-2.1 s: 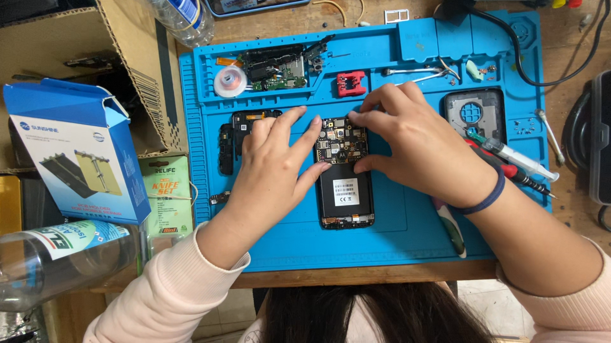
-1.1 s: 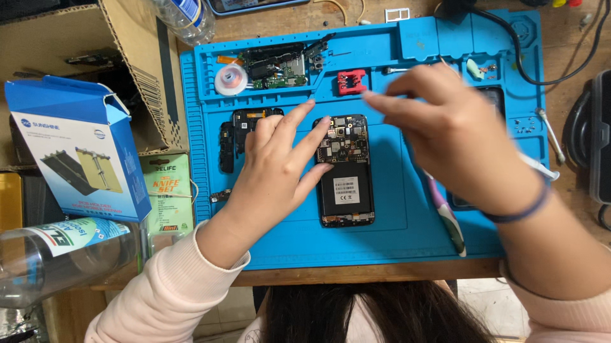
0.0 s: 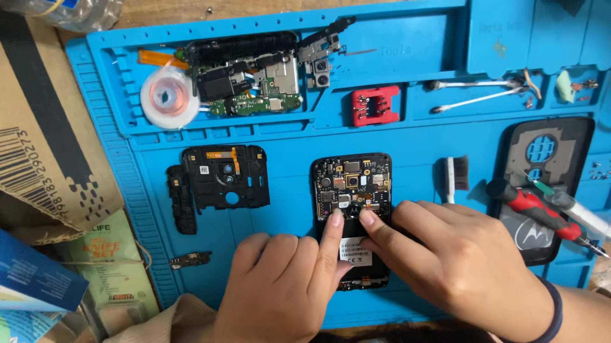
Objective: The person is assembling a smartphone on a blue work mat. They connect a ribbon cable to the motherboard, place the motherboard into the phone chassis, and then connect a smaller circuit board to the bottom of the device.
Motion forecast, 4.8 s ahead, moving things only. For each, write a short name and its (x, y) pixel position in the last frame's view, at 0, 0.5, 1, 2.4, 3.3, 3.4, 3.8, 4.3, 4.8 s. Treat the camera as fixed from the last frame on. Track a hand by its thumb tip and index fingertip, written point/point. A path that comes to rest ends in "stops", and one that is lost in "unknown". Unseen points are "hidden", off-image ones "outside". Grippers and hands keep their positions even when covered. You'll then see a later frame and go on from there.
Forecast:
small black circuit board: (190, 259) (190, 259) (190, 259) (190, 259) (192, 256) (192, 255) (193, 254) (260, 288) (353, 335)
left hand: (352, 262)/(341, 218) (347, 233)/(333, 223) (348, 265)/(339, 240) (330, 237)/(320, 213) (332, 299)/(273, 315) (251, 250)/(192, 284) (176, 270)/(171, 262) (325, 312)/(321, 317) (358, 333)/(348, 326)
right hand: (374, 244)/(369, 213) (376, 253)/(363, 209) (375, 253)/(366, 217) (396, 248)/(392, 222) (402, 282)/(364, 277) (412, 266)/(374, 259) (403, 296)/(382, 280) outside outside

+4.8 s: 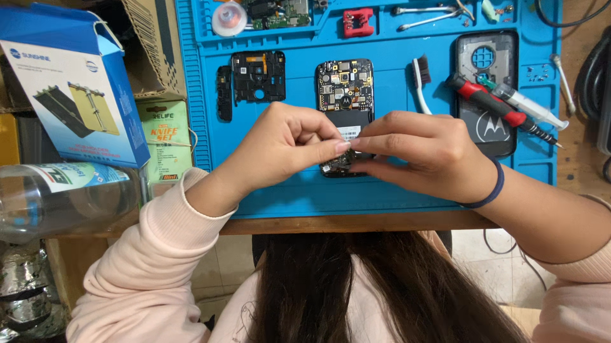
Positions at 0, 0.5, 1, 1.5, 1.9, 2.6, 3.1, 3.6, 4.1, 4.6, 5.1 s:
small black circuit board: (345, 155) (346, 153) (353, 154) (354, 155) (350, 156) (349, 150) (346, 155) (305, 141) (315, 100) (318, 99) (318, 94)
left hand: (347, 146)/(342, 154) (328, 116)/(344, 146) (341, 165)/(345, 168) (340, 161)/(346, 164) (339, 159)/(352, 160) (334, 148)/(342, 156) (334, 153)/(341, 161) (323, 135)/(324, 149) (315, 104)/(319, 112) (310, 103)/(316, 112) (311, 100)/(317, 107)
right hand: (356, 169)/(354, 146) (358, 159)/(362, 146) (392, 160)/(373, 152) (389, 160)/(378, 156) (369, 151)/(367, 152) (370, 156)/(367, 160) (362, 163)/(361, 164) (351, 199)/(360, 170) (387, 107)/(394, 86) (407, 88)/(409, 71) (411, 84)/(414, 67)

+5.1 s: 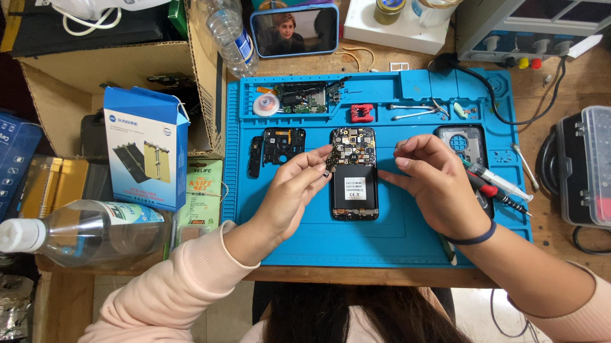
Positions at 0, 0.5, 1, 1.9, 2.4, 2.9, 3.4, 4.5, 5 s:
small black circuit board: (330, 162) (332, 161) (332, 162) (336, 164) (343, 170) (359, 189) (357, 196) (355, 211) (354, 205)
left hand: (325, 166)/(328, 172) (325, 166)/(330, 171) (326, 167)/(330, 172) (331, 171)/(336, 178) (338, 175)/(338, 181) (348, 193)/(344, 194) (349, 195)/(346, 196) (331, 181)/(313, 183) (338, 178)/(314, 184)
right hand: (399, 160)/(401, 148) (402, 157)/(404, 146) (405, 155)/(407, 144) (404, 156)/(406, 147) (389, 170)/(397, 156) (370, 194)/(371, 192) (369, 198)/(367, 198) (371, 221)/(369, 217) (369, 213)/(370, 211)

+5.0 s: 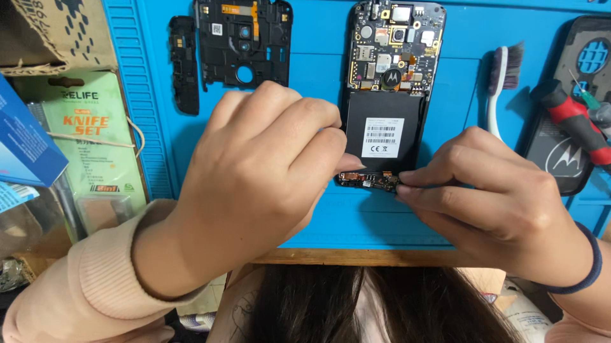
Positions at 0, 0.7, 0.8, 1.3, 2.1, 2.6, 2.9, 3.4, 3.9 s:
small black circuit board: (381, 181) (395, 195) (397, 200) (410, 215) (404, 190) (409, 185) (408, 205) (413, 193) (398, 196)
left hand: (363, 141)/(314, 155) (380, 199)/(353, 198) (378, 186)/(356, 199) (401, 241)/(410, 216) (381, 197)/(400, 206) (370, 195)/(386, 175) (399, 240)/(428, 184) (389, 222)/(425, 169) (375, 183)/(400, 173)
right hand: (408, 201)/(410, 197) (419, 215)/(423, 208) (421, 222)/(427, 209) (407, 230)/(485, 191) (422, 209)/(486, 172) (429, 205)/(479, 171) (420, 213)/(456, 192) (413, 206)/(497, 163) (429, 201)/(492, 159)

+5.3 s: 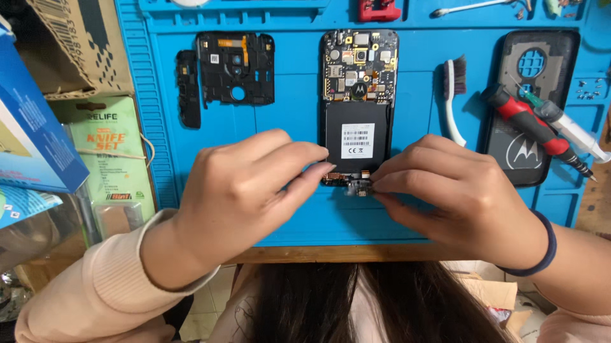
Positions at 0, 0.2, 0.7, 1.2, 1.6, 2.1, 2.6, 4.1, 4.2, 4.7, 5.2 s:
left hand: (326, 167)/(322, 158) (326, 178)/(316, 185) (333, 186)/(326, 185) (334, 187)/(327, 187) (331, 183)/(327, 187) (339, 181)/(327, 193) (340, 182)/(326, 194) (343, 185)/(328, 201) (341, 185)/(328, 200) (343, 184)/(328, 202) (342, 185)/(335, 197)
right hand: (376, 196)/(380, 189) (379, 196)/(373, 187) (378, 198)/(371, 185) (377, 196)/(370, 186) (377, 199)/(376, 189) (378, 199)/(374, 189) (378, 198)/(374, 188) (385, 187)/(378, 188) (385, 184)/(379, 189) (375, 182)/(380, 173) (399, 193)/(377, 184)

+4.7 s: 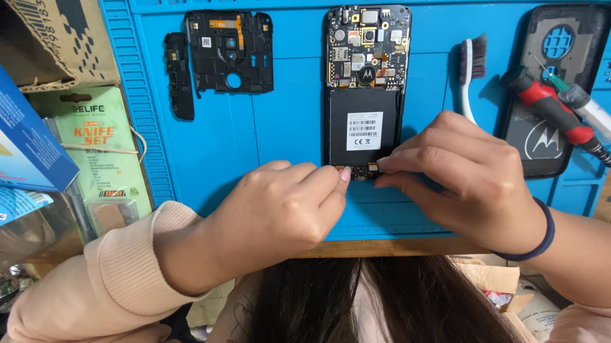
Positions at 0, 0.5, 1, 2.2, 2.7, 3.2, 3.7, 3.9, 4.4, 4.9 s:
left hand: (343, 177)/(328, 196) (342, 178)/(335, 191) (343, 181)/(342, 179) (342, 202)/(355, 177) (333, 183)/(343, 177) (341, 187)/(350, 176) (337, 187)/(348, 176) (338, 187)/(347, 176) (315, 185)/(345, 173) (330, 195)/(353, 182)
right hand: (378, 175)/(384, 165) (406, 188)/(381, 177) (404, 182)/(382, 179) (396, 183)/(389, 176) (400, 181)/(390, 175) (403, 180)/(391, 173) (403, 181)/(390, 175) (404, 182)/(390, 175) (402, 183)/(388, 173) (399, 193)/(385, 179)

